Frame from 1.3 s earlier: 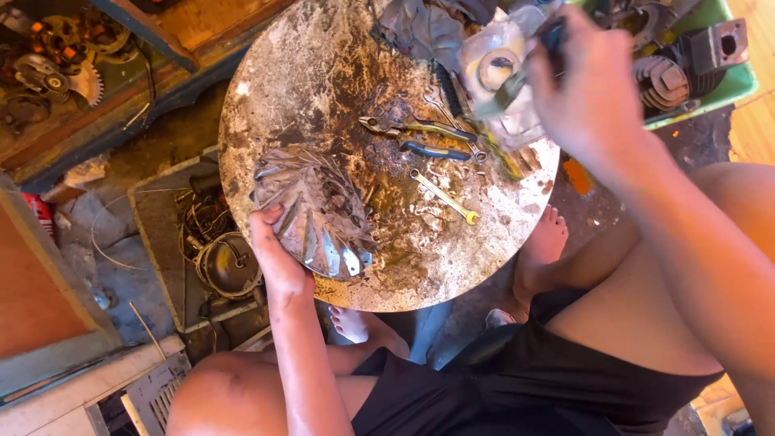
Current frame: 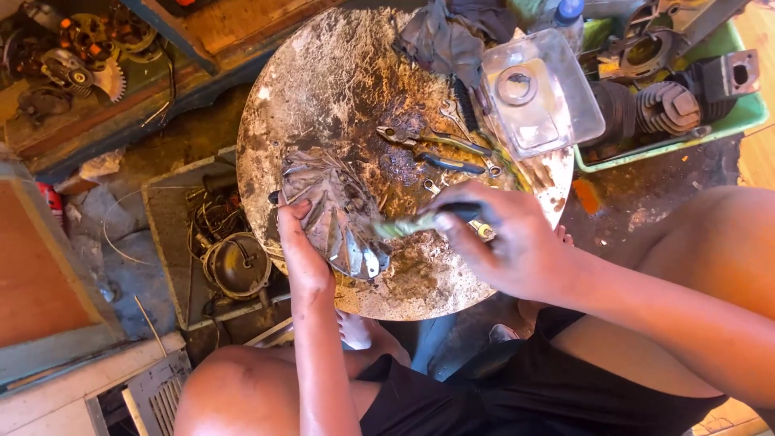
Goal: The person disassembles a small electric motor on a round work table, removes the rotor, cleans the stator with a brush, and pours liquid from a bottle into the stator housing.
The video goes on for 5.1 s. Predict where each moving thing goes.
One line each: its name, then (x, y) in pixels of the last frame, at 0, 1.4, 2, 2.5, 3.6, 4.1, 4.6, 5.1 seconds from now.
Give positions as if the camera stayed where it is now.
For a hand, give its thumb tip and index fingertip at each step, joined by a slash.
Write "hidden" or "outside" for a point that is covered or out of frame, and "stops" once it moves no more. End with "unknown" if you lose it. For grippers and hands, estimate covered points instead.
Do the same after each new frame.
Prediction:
round finned metal housing (flywheel): (334, 214) (337, 215) (336, 214) (338, 216) (358, 215) (365, 211) (366, 209) (356, 209)
black-handled cleaning brush: (426, 219) (527, 139) stops
small silver combination wrench: (459, 208) (459, 208) (455, 204) (449, 207) (401, 179) (392, 188) (401, 187) (405, 200)
left hand: (297, 203)/(311, 196) (298, 217)/(297, 198) (299, 215)/(309, 204) (298, 216)/(305, 202) (346, 206)/(330, 184) (359, 205)/(314, 188) (362, 199)/(316, 185) (342, 210)/(312, 193)
right hand: (443, 220)/(427, 215) (478, 236)/(469, 230) (468, 229)/(469, 209) (461, 244)/(468, 237) (423, 203)/(416, 196) (407, 209)/(402, 199) (429, 207)/(423, 196) (418, 216)/(401, 214)

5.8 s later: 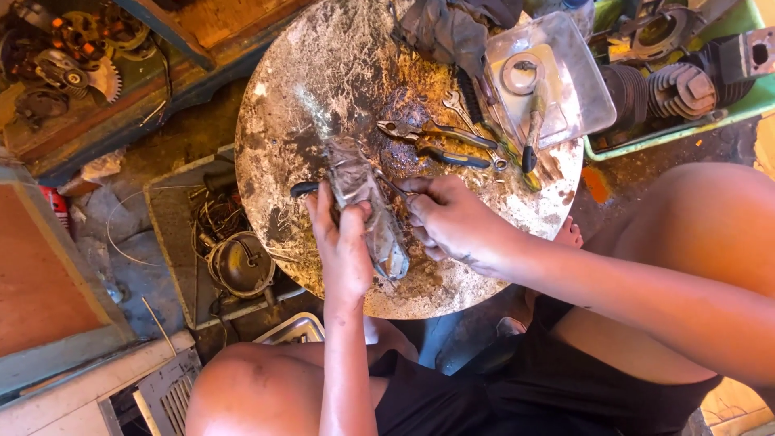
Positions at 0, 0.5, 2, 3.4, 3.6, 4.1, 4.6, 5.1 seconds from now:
round finned metal housing (flywheel): (367, 208) (357, 215) (354, 213) (344, 210) (355, 215) (396, 205) (410, 203) (406, 216)
stator plate with copper coils and black wire: hidden hidden hidden hidden hidden (367, 224) (390, 217) (389, 224)
small silver combination wrench: (406, 197) (390, 213) (389, 187) (384, 185) (404, 164) (437, 180) (457, 183) (460, 204)
left hand: (362, 206)/(318, 186) (349, 205)/(310, 189) (332, 203)/(308, 189) (322, 189)/(287, 184) (353, 194)/(302, 175) (419, 245)/(328, 181) (430, 246)/(373, 210) (417, 258)/(372, 211)
right hand: (415, 208)/(400, 196) (400, 232)/(394, 216) (411, 215)/(400, 208) (406, 232)/(397, 198) (395, 184)/(394, 184) (405, 212)/(423, 179) (437, 211)/(450, 166) (427, 234)/(448, 184)

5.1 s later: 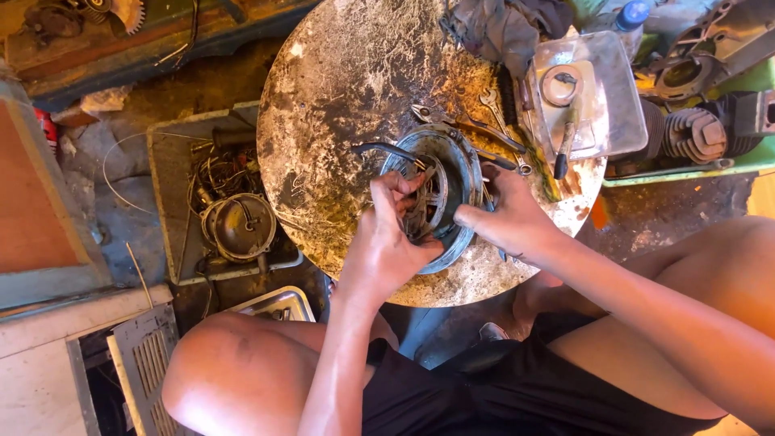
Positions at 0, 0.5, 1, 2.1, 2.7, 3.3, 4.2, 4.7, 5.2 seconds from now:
round finned metal housing (flywheel): (436, 196) (436, 207) (426, 213) (420, 221) (409, 224) (403, 220) (400, 223) (400, 220) (405, 227)
stator plate with copper coils and black wire: (421, 200) (420, 204) (417, 225) (417, 229) (412, 236) (406, 233) (402, 244) (400, 241) (398, 250)
small silver combination wrench: (489, 194) (481, 191) (469, 178) (459, 179) (440, 182) (430, 181) (418, 184) (416, 183) hidden
left hand: (441, 238)/(408, 183) (429, 247)/(408, 182) (430, 239)/(387, 177) (445, 255)/(393, 194) (437, 259)/(394, 211) (434, 250)/(384, 213) (440, 252)/(380, 240) (436, 263)/(380, 202) (424, 274)/(379, 225)
right hand: (453, 217)/(479, 174) (453, 212)/(483, 179) (453, 213)/(465, 175) (439, 188)/(458, 185) (438, 201)/(447, 187) (431, 199)/(437, 183) (423, 203)/(423, 187) stops

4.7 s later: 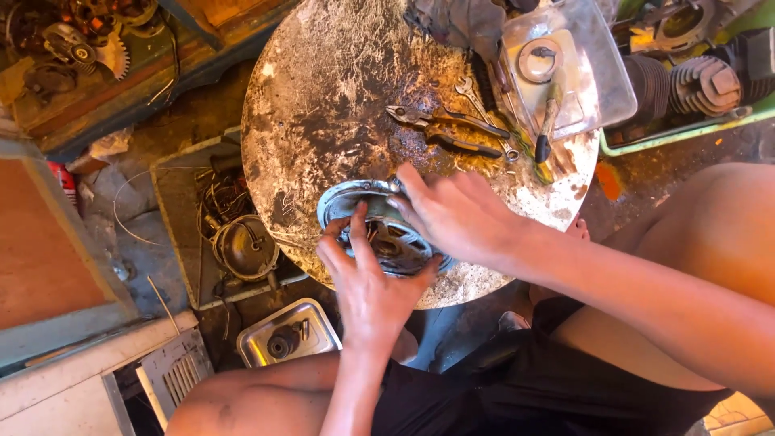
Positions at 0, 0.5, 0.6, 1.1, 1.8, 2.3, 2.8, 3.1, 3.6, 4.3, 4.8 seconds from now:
round finned metal housing (flywheel): (385, 225) (391, 231) (394, 227) (407, 205) stops
stator plate with copper coils and black wire: (390, 246) (389, 256) (379, 258) (347, 241) (345, 247) (326, 256) (291, 246) (294, 244) (310, 237) (297, 215) (293, 180)
small silver combination wrench: (395, 187) hidden hidden hidden hidden (426, 144) (435, 153) stops
left hand: (431, 262)/(362, 210) (420, 276)/(365, 233) (415, 284)/(361, 238) (367, 247)/(341, 220) (370, 271)/(322, 236) (316, 280)/(303, 237) (251, 262)/(197, 239) (251, 247)/(196, 233) (265, 234)/(223, 219) (253, 228)/(212, 229) (264, 189)/(219, 218)
right hand: (404, 206)/(403, 193) (409, 207)/(408, 190) (414, 197)/(414, 183) (427, 178)/(430, 162) (427, 183)/(429, 160) (427, 173)/(432, 153) (431, 188)/(441, 156) (436, 187)/(442, 150) (433, 186)/(441, 151) (434, 177)/(440, 144) (440, 188)/(445, 159)

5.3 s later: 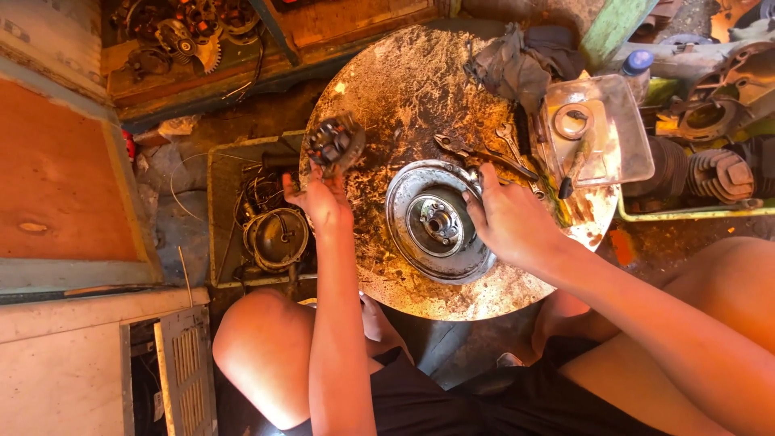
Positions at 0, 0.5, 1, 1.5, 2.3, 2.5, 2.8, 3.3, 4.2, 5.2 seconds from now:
round finned metal housing (flywheel): (442, 222) (441, 224) (426, 212) (428, 222) (433, 229) (430, 221) (432, 232) (432, 232) (436, 224) (439, 228)
stator plate with copper coils and black wire: (334, 144) (348, 156) stops
small silver combination wrench: (472, 179) (473, 182) (443, 159) (448, 170) (467, 168) (492, 129) (502, 115) (485, 113) (513, 137) (501, 146)
left hand: (315, 171)/(284, 179) (327, 174)/(313, 175) (403, 208)/(374, 190) (408, 221)/(375, 192) (414, 236)/(376, 194) (401, 211)/(378, 183) (402, 205)/(383, 169) (398, 192)/(384, 155) (422, 215)/(430, 180) (433, 220)/(407, 173)
right hand: (473, 206)/(480, 180) (474, 207)/(480, 179) (447, 182)/(442, 166) (446, 184)/(453, 175) (492, 197)/(487, 188) (531, 156)/(511, 142) (551, 148)/(522, 90) (528, 127)/(505, 98) (530, 139)/(529, 138) (606, 192)/(584, 141)

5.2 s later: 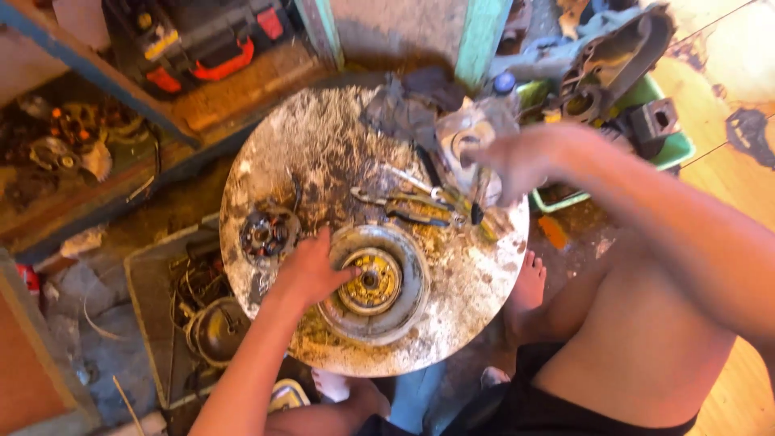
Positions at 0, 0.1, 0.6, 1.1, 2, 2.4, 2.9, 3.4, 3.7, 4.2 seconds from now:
round finned metal housing (flywheel): (372, 283) (373, 284) (376, 284) (352, 282) (351, 287) stops
black-handled cleaning brush: (481, 194) (481, 194) (496, 143) (498, 127) (381, 286) (373, 281) (375, 297) (388, 285) (370, 289) (385, 298)
left hand: (363, 277)/(329, 235) (360, 277)/(327, 234) (367, 276)/(326, 225) (338, 274)/(308, 237) (325, 252)/(321, 239) (335, 257)/(328, 238) (329, 264)/(323, 239) (322, 266)/(315, 238) (325, 263)/(324, 235) (325, 267)/(324, 240)
right hand: (504, 212)/(475, 167) (501, 239)/(474, 192) (502, 167)/(507, 162) (499, 136)/(518, 139) (385, 294)/(371, 289) (375, 293)/(365, 290) (379, 311)/(368, 305) (404, 290)/(388, 291) (405, 301)/(383, 309) (395, 307)/(387, 294)

